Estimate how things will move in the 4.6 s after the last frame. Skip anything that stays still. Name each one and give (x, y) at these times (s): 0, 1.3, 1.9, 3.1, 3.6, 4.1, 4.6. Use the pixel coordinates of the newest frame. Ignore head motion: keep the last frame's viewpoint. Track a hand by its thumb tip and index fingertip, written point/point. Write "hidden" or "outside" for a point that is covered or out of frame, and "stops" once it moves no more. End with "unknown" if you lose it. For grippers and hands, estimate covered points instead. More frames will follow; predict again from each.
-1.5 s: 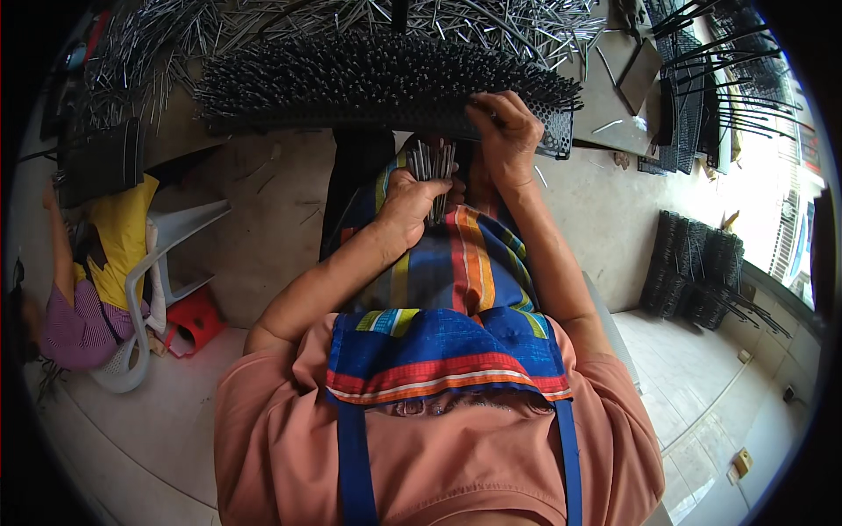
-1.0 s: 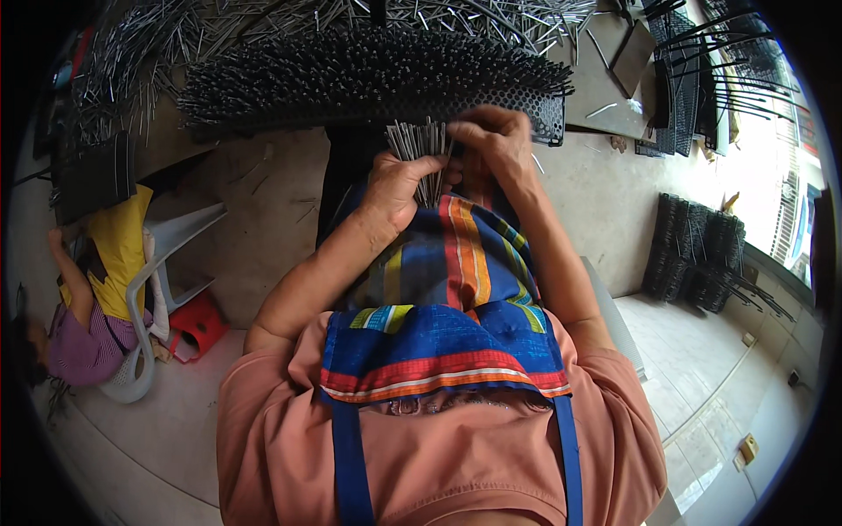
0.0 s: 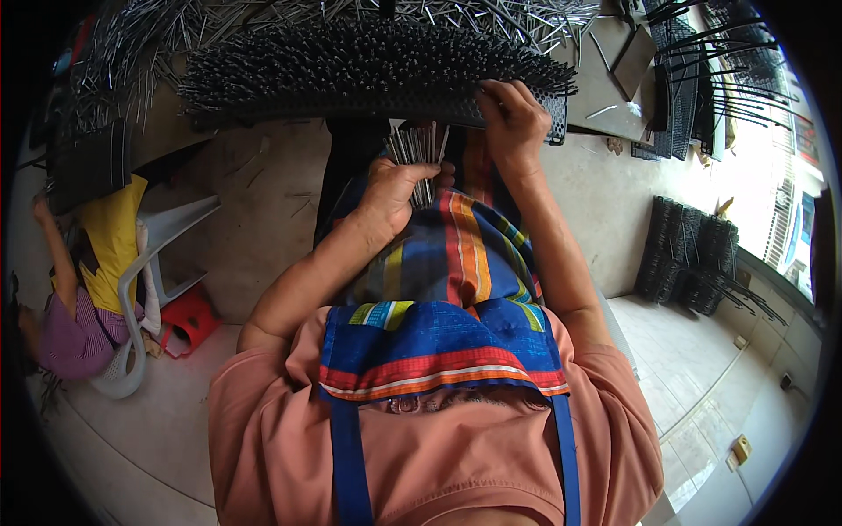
bundle of thin metal strips: (418, 155) (391, 162) (387, 159) (400, 154) stops
left hand: (439, 170)/(442, 154) (412, 170)/(415, 158) (411, 155)/(414, 145) (419, 162)/(424, 151) (422, 160)/(425, 146) (421, 160)/(425, 145) (429, 161)/(433, 149)
right hand: (484, 96)/(485, 88) (421, 84)/(425, 75) (423, 121)/(424, 121) (440, 89)/(444, 78) (431, 91)/(432, 82) (452, 92)/(453, 83) (449, 130)/(449, 132)

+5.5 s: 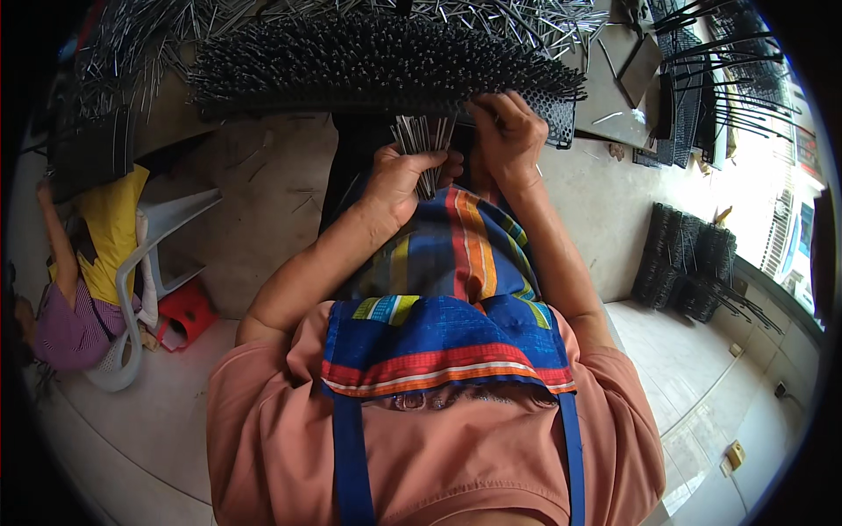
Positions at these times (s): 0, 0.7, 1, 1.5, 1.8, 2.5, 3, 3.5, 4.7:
bundle of thin metal strips: (424, 147) (421, 153) (428, 147) (426, 169) (431, 171) (425, 153) (391, 161) (396, 155) (404, 161)
left hand: (445, 154)/(447, 141) (441, 160)/(444, 146) (448, 155)/(451, 139) (443, 171)/(449, 163) (444, 183)/(450, 176) (443, 156)/(450, 144) (406, 164)/(410, 147) (412, 155)/(417, 143) (419, 163)/(422, 154)
right hand: (473, 109)/(478, 101) (468, 93)/(466, 79) (474, 99)/(473, 83) (520, 93)/(523, 91) (494, 98)/(499, 90) (469, 127)/(471, 109) (438, 71)/(440, 65) (421, 111)/(422, 94) (426, 88)/(427, 79)

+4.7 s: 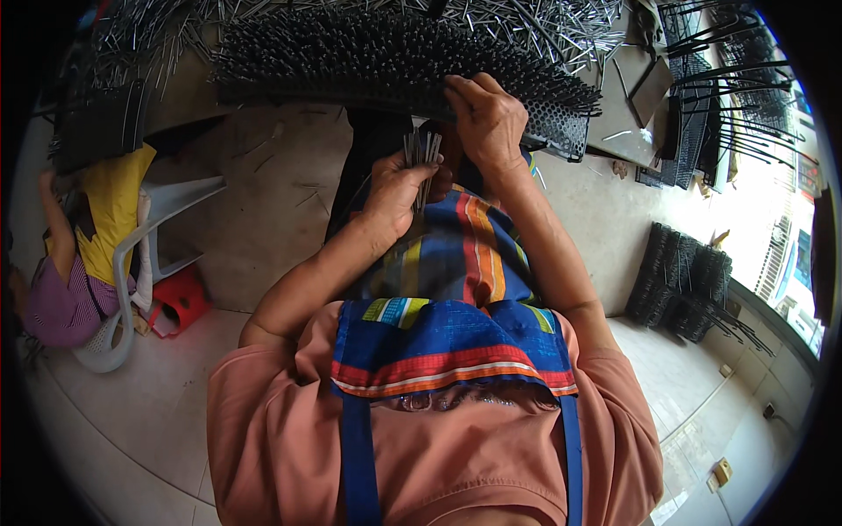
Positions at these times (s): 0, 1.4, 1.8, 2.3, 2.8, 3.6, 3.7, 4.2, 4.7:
bundle of thin metal strips: (422, 160) (425, 156) (434, 158) (435, 159) (436, 155) (432, 152) (440, 154) (443, 175) (445, 166)
left hand: (438, 163)/(441, 155) (440, 163)/(444, 151) (455, 161)/(460, 150) (447, 166)/(455, 151) (448, 161)/(453, 143) (450, 148)/(459, 145) (456, 145)/(464, 143) (452, 171)/(459, 169) (453, 170)/(460, 158)
right hand: (453, 91)/(454, 82) (470, 102)/(470, 81) (470, 127)/(469, 128) (487, 101)/(491, 95) (475, 99)/(481, 92) (521, 100)/(521, 104) (501, 114)/(503, 121) (529, 100)/(529, 100) (498, 108)/(503, 100)

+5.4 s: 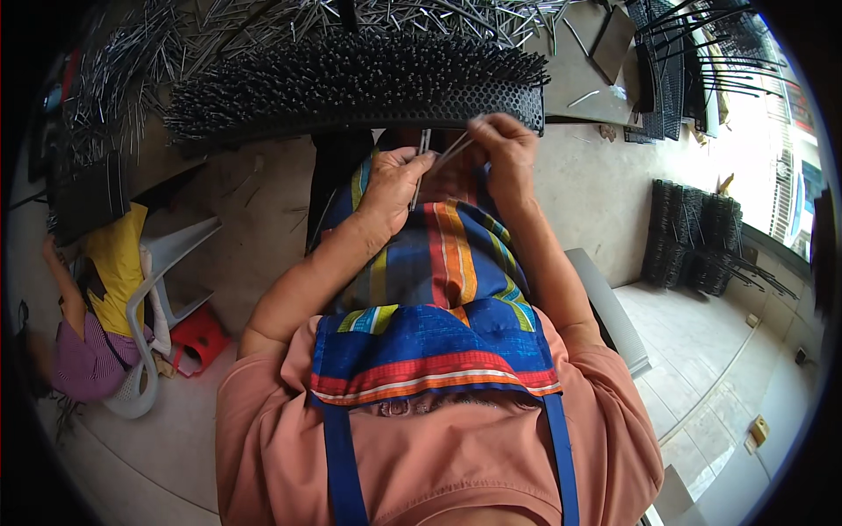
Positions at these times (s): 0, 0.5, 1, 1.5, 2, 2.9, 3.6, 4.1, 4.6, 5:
bundle of thin metal strips: (420, 164) (436, 162) (436, 156) (447, 147) hidden hidden hidden hidden hidden hidden
left hand: (436, 158)/(448, 158) (442, 161)/(452, 148) (438, 163)/(441, 150) (449, 150)/(456, 140) (456, 168)/(460, 170) (421, 166)/(430, 159) (273, 72)/(282, 53) outside (332, 39)/(376, 11) (328, 47)/outside
right hand: (470, 125)/(472, 133) (495, 84)/(503, 84) (471, 92)/(478, 89) (474, 112)/(479, 111) (517, 89)/(518, 87) (484, 86)/(487, 76) (479, 84)/(482, 76) (485, 109)/(487, 75) (470, 144)/(486, 112) (470, 155)/(475, 127)

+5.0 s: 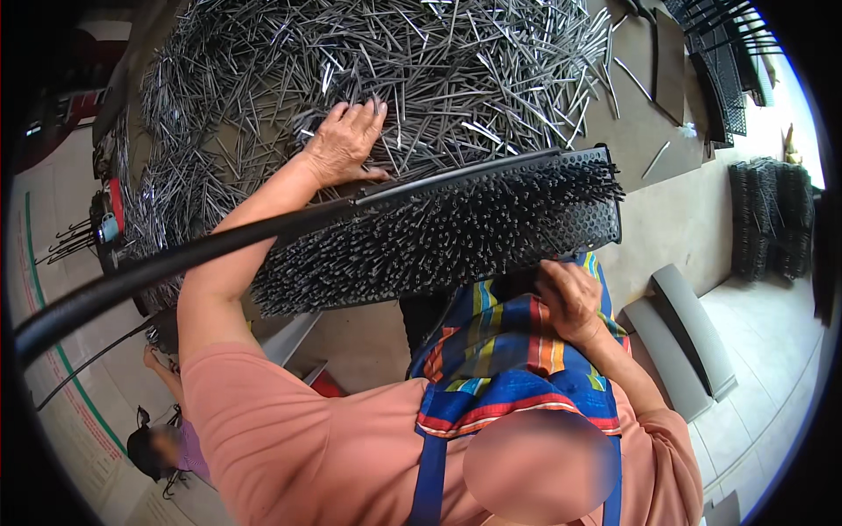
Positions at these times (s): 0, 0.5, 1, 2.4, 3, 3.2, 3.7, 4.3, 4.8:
bundle of thin metal strips: hidden hidden hidden (319, 11) (350, 29) (350, 7) (356, 42) (381, 57) (304, 42)
black perforated hanging rack: (437, 234) (444, 236) (460, 238) (434, 240) stops
left hand: (381, 177)/(386, 106) (391, 173)/(427, 117) (400, 154)/(431, 117) outside (369, 6)/outside outside (381, 27)/(377, 27) (405, 64)/(400, 58) (334, 23)/(321, 22)
right hand: (552, 284)/(553, 262) (621, 208)/(621, 200) (623, 209)/(613, 205) (456, 6)/(419, 37) (395, 33)/(385, 59) (399, 25)/(368, 41) (406, 59)/(396, 69) outside (362, 4)/(345, 36)

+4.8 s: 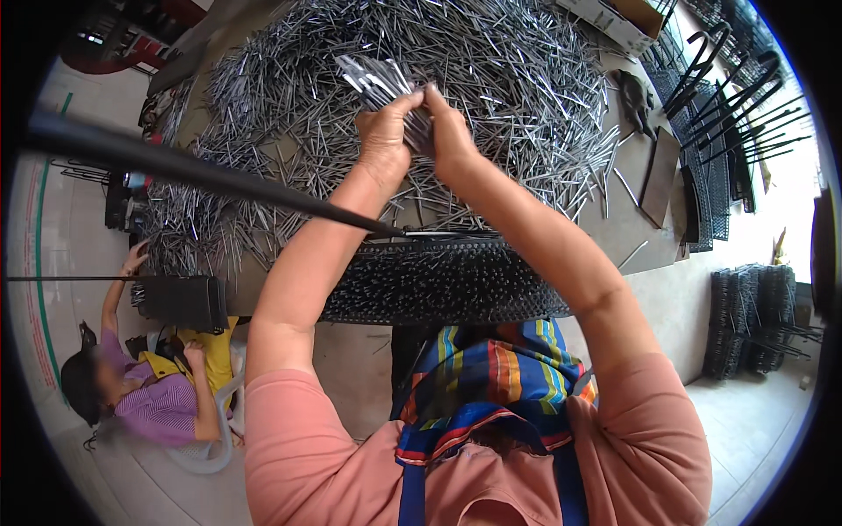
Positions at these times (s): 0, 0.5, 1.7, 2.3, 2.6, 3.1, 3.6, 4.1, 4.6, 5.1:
bundle of thin metal strips: (392, 100) (262, 218) (486, 404) (364, 320) (464, 361) (522, 344) (509, 348) (499, 334) (502, 337) (503, 341)
black perforated hanging rack: (441, 280) (441, 280) (423, 267) (424, 255) stops
left hand: (419, 95)/(409, 90) (297, 221)/(303, 202) (496, 428)/(508, 406) (381, 314)/(378, 308) (481, 369)/(482, 351) (536, 360)/(540, 338) (524, 363)/(525, 349) (515, 342)/(513, 329) (519, 346)/(516, 330) (526, 349)/(525, 331)
right hand: (440, 87)/(419, 106) (543, 225)/(535, 219) (576, 292)/(580, 276) (558, 289)/(566, 280) (560, 310)/(581, 292) (542, 333)/(544, 339) (575, 289)/(575, 286) (553, 272)/(554, 267) (538, 272)/(540, 264) (528, 318)/(533, 319)

